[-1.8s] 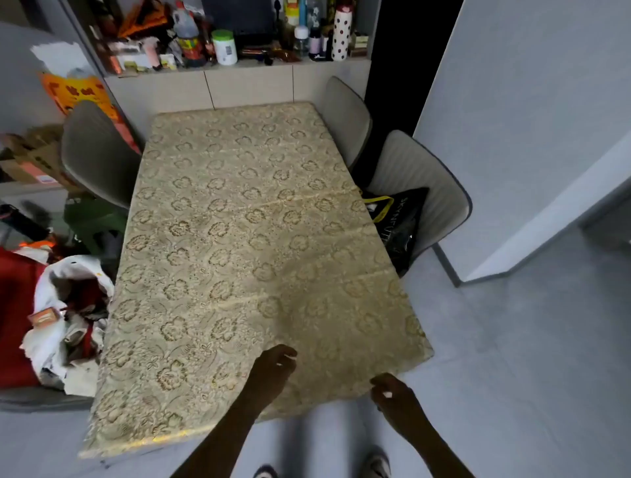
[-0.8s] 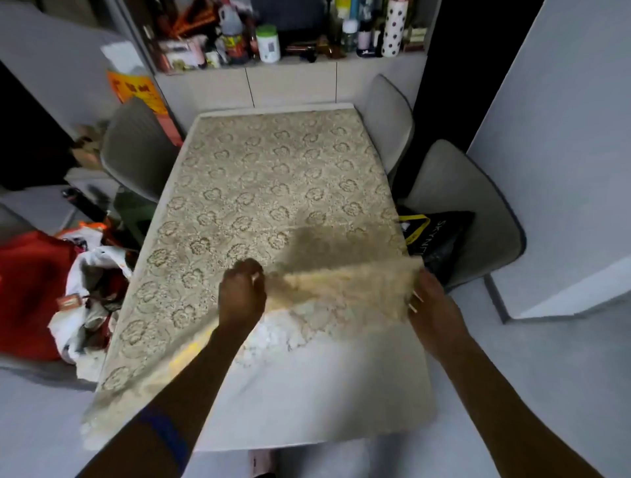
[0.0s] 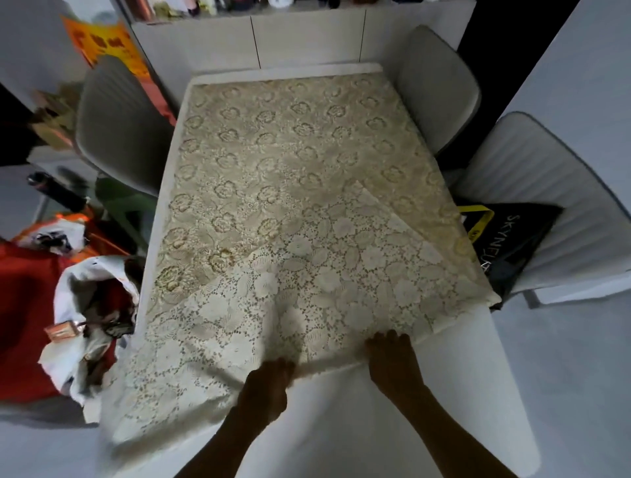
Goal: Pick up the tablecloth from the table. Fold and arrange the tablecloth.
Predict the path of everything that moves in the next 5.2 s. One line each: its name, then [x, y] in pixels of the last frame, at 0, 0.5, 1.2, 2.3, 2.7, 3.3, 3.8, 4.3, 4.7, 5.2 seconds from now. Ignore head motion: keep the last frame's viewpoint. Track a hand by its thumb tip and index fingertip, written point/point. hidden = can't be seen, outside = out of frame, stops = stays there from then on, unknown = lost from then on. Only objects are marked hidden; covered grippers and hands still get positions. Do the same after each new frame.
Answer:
gold and cream lace tablecloth: [288, 241] [321, 309] [329, 278] [354, 284] [378, 379] outside hidden hidden hidden hidden
left hand: [280, 393]/[292, 371] [303, 395]/[287, 353] [308, 278]/[302, 264] [356, 463]/[369, 437] outside outside unknown
right hand: [386, 381]/[381, 369] [420, 449]/[409, 415] [434, 385]/[430, 362] [412, 439]/[404, 413] outside outside unknown

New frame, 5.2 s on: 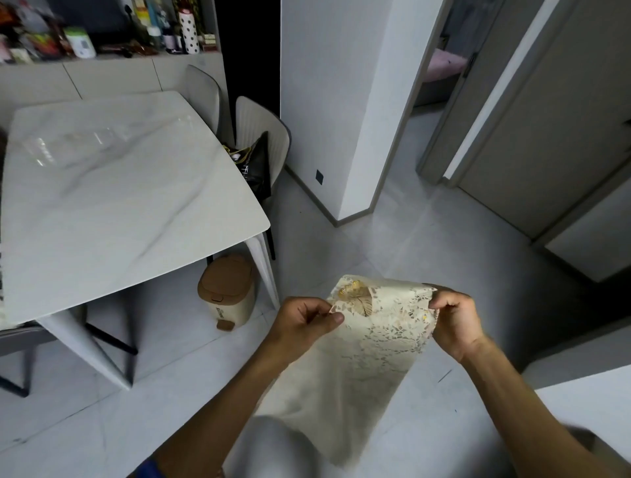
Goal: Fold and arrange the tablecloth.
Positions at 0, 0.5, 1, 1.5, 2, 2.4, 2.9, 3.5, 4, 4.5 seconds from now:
gold and cream lace tablecloth: [355, 360] [301, 387] [277, 377] [298, 377] [322, 373] [315, 357] [332, 338] [332, 360] [266, 372] [286, 346]
left hand: [342, 315]/[336, 324] [333, 323]/[325, 327] [289, 347]/[280, 338] [280, 336]/[279, 344] [289, 347]/[289, 342] [288, 341]/[286, 334] [337, 341]/[314, 318] [304, 313]/[305, 318] [280, 300]/[274, 302] [280, 321]/[271, 309]
right hand: [427, 305]/[404, 296] [340, 322]/[335, 304] [328, 311]/[321, 307] [330, 328]/[350, 325] [357, 311]/[381, 310] [352, 312]/[365, 313] [336, 283]/[354, 288] [349, 334]/[346, 313] [265, 345]/[288, 312] [333, 286]/[327, 288]

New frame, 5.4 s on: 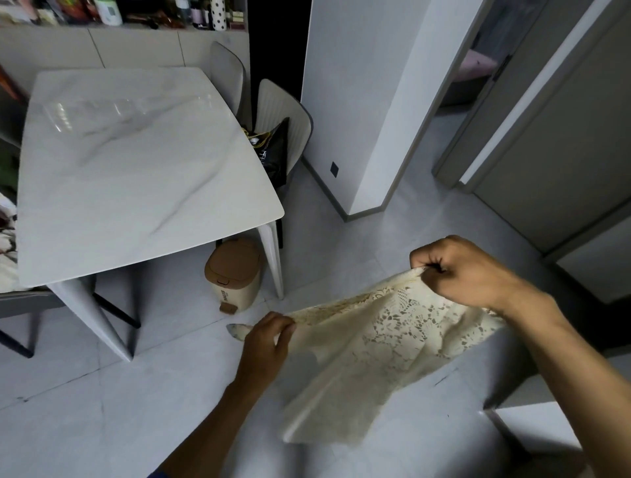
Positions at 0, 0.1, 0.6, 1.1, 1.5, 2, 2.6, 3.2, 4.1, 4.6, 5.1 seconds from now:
gold and cream lace tablecloth: [370, 345] [364, 344] [323, 330] [269, 343] [275, 351] [296, 357] [257, 375] [269, 371] [307, 356] [271, 368] [266, 351]
left hand: [292, 325]/[294, 324] [286, 311]/[288, 312] [312, 291]/[308, 291] [278, 303]/[278, 295] [272, 318]/[255, 305] [277, 329]/[267, 336] [292, 341]/[289, 334] [226, 366]/[218, 366] [261, 338]/[265, 329] [282, 325]/[292, 315] [254, 313]/[262, 304]
right hand: [436, 274]/[437, 280] [449, 276]/[453, 281] [348, 331]/[344, 301] [284, 308]/[289, 294] [292, 295]/[300, 298] [328, 295]/[342, 300] [288, 348]/[285, 334] [298, 319]/[315, 318] [359, 320]/[366, 312] [279, 328]/[281, 315] [297, 307]/[300, 311]

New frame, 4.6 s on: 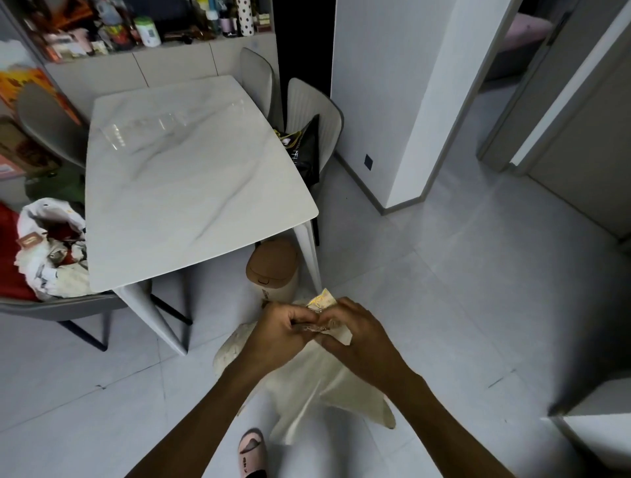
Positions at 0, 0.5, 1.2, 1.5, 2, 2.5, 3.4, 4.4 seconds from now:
gold and cream lace tablecloth: [311, 375] [305, 357] [324, 368] [317, 375] [307, 377] [303, 370] [300, 380] [308, 330]
left hand: [320, 330]/[329, 321] [292, 319]/[299, 310] [311, 322]/[310, 314] [311, 321]/[315, 319] [305, 322]/[313, 317] [304, 320]/[311, 320] [303, 336]/[309, 323] [271, 265]/[270, 263]
right hand: [317, 334]/[319, 320] [334, 312]/[338, 317] [314, 322]/[321, 329] [315, 327]/[316, 333] [310, 323]/[310, 330] [305, 315]/[314, 326] [302, 330]/[305, 328] [338, 314]/[348, 318]

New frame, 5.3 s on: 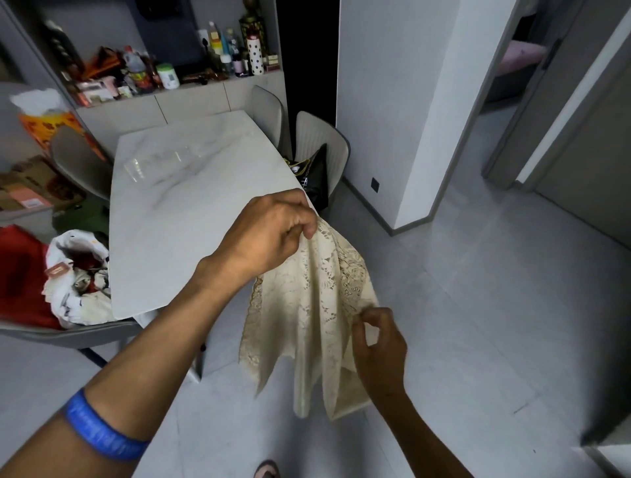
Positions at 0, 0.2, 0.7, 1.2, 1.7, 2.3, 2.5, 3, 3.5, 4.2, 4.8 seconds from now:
gold and cream lace tablecloth: [311, 315] [305, 310] [297, 289] [284, 288] [282, 294] [281, 291] [284, 292] [282, 314] [270, 316] [304, 349] [312, 390]
left hand: [289, 225]/[308, 234] [279, 223]/[299, 233] [244, 200]/[271, 211] [184, 190]/[206, 195] [156, 204]/[180, 202] [140, 204]/[161, 204] [127, 216]/[146, 218] [88, 270]/[117, 268] [121, 310]/[130, 311] [305, 322]/[312, 309] [321, 338]/[326, 340]
right hand: [350, 318]/[349, 314] [343, 327]/[339, 299] [325, 296]/[322, 262] [395, 331]/[399, 315] [408, 344]/[402, 334] [432, 334]/[438, 332] [438, 319]/[443, 317] [426, 264]/[433, 251] [414, 276]/[433, 274] [310, 323]/[309, 311] [318, 333]/[324, 310]

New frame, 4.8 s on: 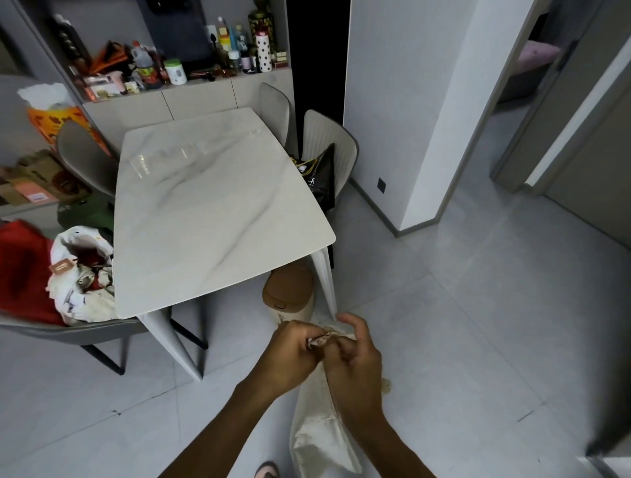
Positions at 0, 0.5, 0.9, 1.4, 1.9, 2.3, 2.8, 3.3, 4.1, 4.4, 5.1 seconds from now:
gold and cream lace tablecloth: [320, 404] [314, 381] [300, 359] [271, 360] [264, 349] [253, 352] [250, 340] [265, 323] [248, 321] [266, 326] [278, 304]
left hand: [330, 349]/[335, 351] [312, 329]/[315, 337] [280, 319]/[281, 321] [245, 295]/[254, 287] [212, 301]/[219, 292] [237, 303]/[245, 304] [177, 292]/[186, 287] [184, 283]/[191, 274] [162, 281]/[170, 265] [264, 287]/[263, 272] [251, 209]/[249, 201]
right hand: [328, 344]/[334, 320] [321, 362]/[331, 333] [319, 351]/[319, 353] [301, 380]/[302, 383] [337, 299]/[332, 286] [273, 325]/[275, 318] [331, 292]/[337, 290] [341, 250]/[350, 248] [321, 257]/[315, 249] [270, 256]/[276, 257] [330, 321]/[348, 336]

